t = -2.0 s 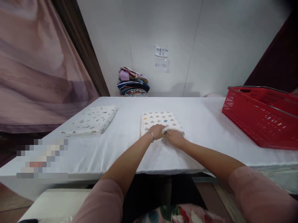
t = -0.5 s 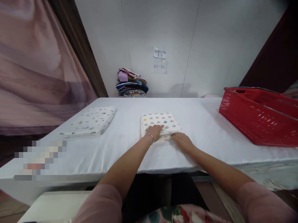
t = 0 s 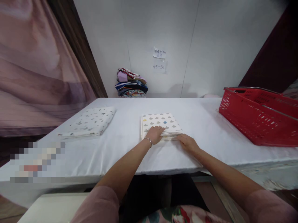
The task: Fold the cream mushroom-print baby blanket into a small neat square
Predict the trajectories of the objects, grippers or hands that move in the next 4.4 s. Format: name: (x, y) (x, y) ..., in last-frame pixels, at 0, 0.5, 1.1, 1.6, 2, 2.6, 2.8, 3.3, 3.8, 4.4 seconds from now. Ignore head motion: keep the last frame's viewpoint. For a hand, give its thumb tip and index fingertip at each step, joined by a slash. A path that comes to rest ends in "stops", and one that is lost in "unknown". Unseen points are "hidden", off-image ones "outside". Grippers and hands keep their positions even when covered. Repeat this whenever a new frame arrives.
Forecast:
left hand: (161, 136)/(165, 131) (166, 134)/(163, 134) (166, 133)/(163, 134) (166, 135)/(163, 135) (167, 136)/(164, 135) (166, 136)/(164, 135) (167, 136)/(164, 135) (162, 136)/(165, 131) (144, 141)/(152, 134) (143, 142)/(145, 132)
right hand: (180, 140)/(174, 139) (178, 136)/(176, 136) (175, 137)/(173, 138) (175, 138)/(173, 140) (182, 138)/(179, 137) (185, 139)/(181, 136) (184, 138)/(180, 136) (180, 135)/(176, 132) (176, 138)/(173, 133) (166, 141)/(164, 133)

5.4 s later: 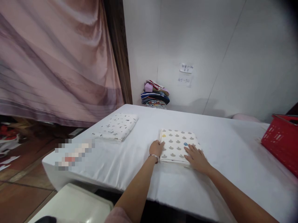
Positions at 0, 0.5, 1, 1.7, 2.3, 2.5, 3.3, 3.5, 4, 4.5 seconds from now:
cream mushroom-print baby blanket: (180, 146) (180, 146) (179, 147) (179, 148) (188, 149) (189, 147) (191, 145) (189, 145) (189, 145) (186, 148)
left hand: (164, 142)/(161, 146) (163, 143)/(160, 148) (162, 143)/(161, 148) (161, 143)/(160, 144) (175, 156)/(174, 159) (173, 152)/(172, 156) (167, 136)/(169, 134) (165, 137)/(167, 136) (176, 144)/(179, 139) (177, 147)/(179, 142)
right hand: (186, 156)/(184, 149) (172, 143)/(171, 136) (163, 135)/(162, 130) (191, 142)/(195, 137) (201, 138)/(203, 131) (182, 144)/(183, 139) (185, 169)/(177, 158) (187, 173)/(177, 162) (185, 173)/(176, 163) (188, 150)/(189, 143)

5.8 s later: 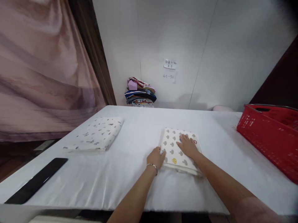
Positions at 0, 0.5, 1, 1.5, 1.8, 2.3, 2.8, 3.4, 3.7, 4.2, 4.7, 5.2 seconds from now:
cream mushroom-print baby blanket: (181, 150) (182, 149) (182, 150) (166, 143) (166, 142) (169, 144) (170, 145) stops
left hand: (164, 151)/(161, 150) (164, 152)/(160, 149) (168, 150)/(163, 147) (150, 135)/(146, 133) (167, 155)/(165, 145) (153, 155)/(155, 149) (160, 163)/(160, 156) (164, 162)/(165, 157) (167, 162)/(169, 158) (166, 160)/(168, 157) (168, 160)/(169, 157) (165, 163)/(167, 159)
right hand: (178, 143)/(179, 137) (181, 138)/(183, 134) (184, 140)/(185, 137) (177, 144)/(175, 140) (186, 134)/(185, 131) (194, 154)/(193, 151) (192, 158)/(187, 154) (184, 160)/(180, 155) (184, 159)/(179, 156) (183, 161)/(179, 157) (183, 159)/(178, 156) (182, 162)/(177, 160)

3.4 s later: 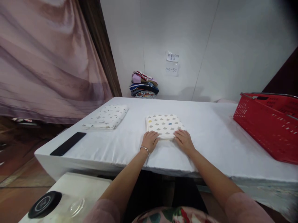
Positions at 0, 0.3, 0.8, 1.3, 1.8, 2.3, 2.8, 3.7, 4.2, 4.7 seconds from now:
left hand: (159, 138)/(160, 135) (161, 138)/(163, 136) (160, 136)/(162, 135) (162, 136)/(163, 135) (159, 139)/(162, 137) (153, 140)/(155, 137) (152, 136)/(154, 134) (148, 140)/(152, 140) (164, 142)/(163, 134) (149, 132)/(149, 131)
right hand: (176, 137)/(173, 134) (175, 137)/(172, 135) (174, 138)/(171, 135) (174, 136)/(171, 134) (174, 138)/(170, 137) (171, 138)/(167, 136) (169, 138)/(166, 136) (169, 140)/(165, 138) (172, 140)/(169, 136) (185, 132)/(185, 130)

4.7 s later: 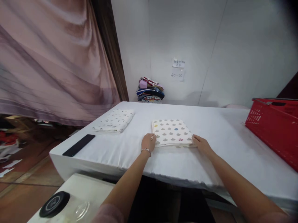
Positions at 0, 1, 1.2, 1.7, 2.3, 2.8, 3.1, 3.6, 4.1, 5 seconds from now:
cream mushroom-print baby blanket: (172, 133) (172, 133) (172, 134) (172, 133) (180, 137) (179, 135) (177, 135) (178, 135) (177, 134) (184, 135)
left hand: (155, 136)/(155, 135) (157, 126)/(154, 128) (154, 127)/(152, 130) (155, 125)/(153, 127) (162, 122)/(159, 126) (161, 125)/(159, 129) (164, 133)/(161, 137) (163, 137)/(161, 141) (163, 137)/(159, 137) (161, 137)/(162, 132)

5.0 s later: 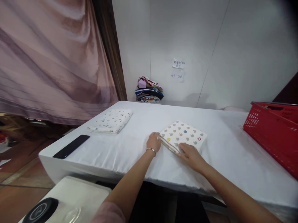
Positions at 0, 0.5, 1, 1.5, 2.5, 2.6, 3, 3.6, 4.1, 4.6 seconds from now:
left hand: (159, 139)/(160, 134) (158, 136)/(160, 134) (168, 135)/(171, 131) (170, 139)/(170, 133) (168, 134)/(167, 131) (167, 132)/(165, 131) (165, 142)/(160, 136) (166, 142)/(161, 136) (173, 152)/(174, 148) (171, 152)/(173, 151)
right hand: (180, 153)/(178, 149) (180, 154)/(177, 152) (181, 156)/(176, 152) (175, 134)/(172, 131) (201, 134)/(204, 133) (201, 134)/(203, 132) unknown

